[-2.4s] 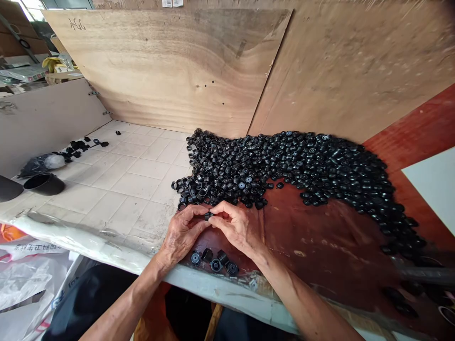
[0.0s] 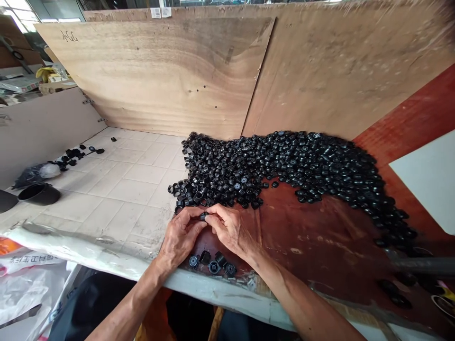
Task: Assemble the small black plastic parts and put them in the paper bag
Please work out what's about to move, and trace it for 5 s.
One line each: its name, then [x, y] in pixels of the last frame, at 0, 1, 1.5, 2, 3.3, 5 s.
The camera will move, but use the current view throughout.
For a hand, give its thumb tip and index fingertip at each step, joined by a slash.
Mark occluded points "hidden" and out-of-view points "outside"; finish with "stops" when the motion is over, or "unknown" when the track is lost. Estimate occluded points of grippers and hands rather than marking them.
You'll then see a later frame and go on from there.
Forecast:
small black plastic wheel part: [203, 216] [201, 214] [202, 215] [203, 217] [209, 255] [209, 255]
left hand: [204, 222]/[204, 215] [203, 221]/[204, 214] [203, 220]/[202, 214] [203, 221]/[205, 214] [193, 218]/[193, 220] unknown

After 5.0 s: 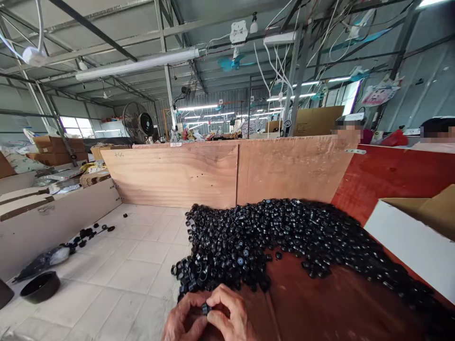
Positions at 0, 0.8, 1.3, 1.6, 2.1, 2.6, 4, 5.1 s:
right hand: [211, 311]/[210, 311] [211, 303]/[214, 317] [213, 305]/[212, 309] [212, 300]/[216, 319] [213, 305]/[211, 306] [213, 301]/[223, 322] [215, 303]/[223, 327] [210, 303]/[211, 306]

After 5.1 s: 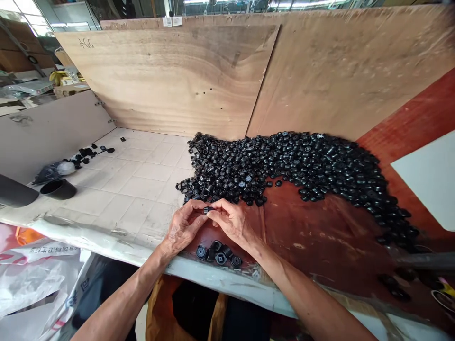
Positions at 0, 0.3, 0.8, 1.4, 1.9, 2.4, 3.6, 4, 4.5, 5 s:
bunch of assembled black plastic wheels: [219, 256] [219, 256] [219, 256] [219, 256] [219, 256] [219, 256] [215, 274] hidden hidden hidden
left hand: [206, 215]/[208, 208] [205, 214]/[207, 208] [206, 215]/[207, 208] [207, 215]/[209, 208] [206, 213]/[207, 207] [206, 214]/[207, 208] [214, 267]/[219, 265] [186, 307]/[190, 295] [77, 202]/[40, 208] [82, 193]/[50, 190]
right hand: [210, 211]/[210, 213] [212, 212]/[211, 210] [215, 214]/[210, 210] [214, 210]/[211, 211] [211, 212]/[215, 222] [211, 214]/[209, 212] [204, 288]/[213, 270] [200, 305]/[203, 295] [219, 262]/[219, 255] [221, 256]/[217, 253]

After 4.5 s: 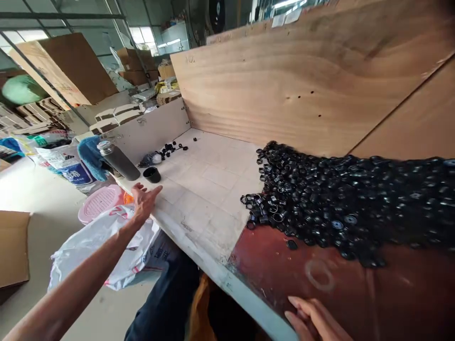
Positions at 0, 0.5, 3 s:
left hand: [161, 185]/[142, 183] [163, 177]/[147, 170] unknown
right hand: [292, 311]/[288, 298] [291, 301]/[286, 294] unknown

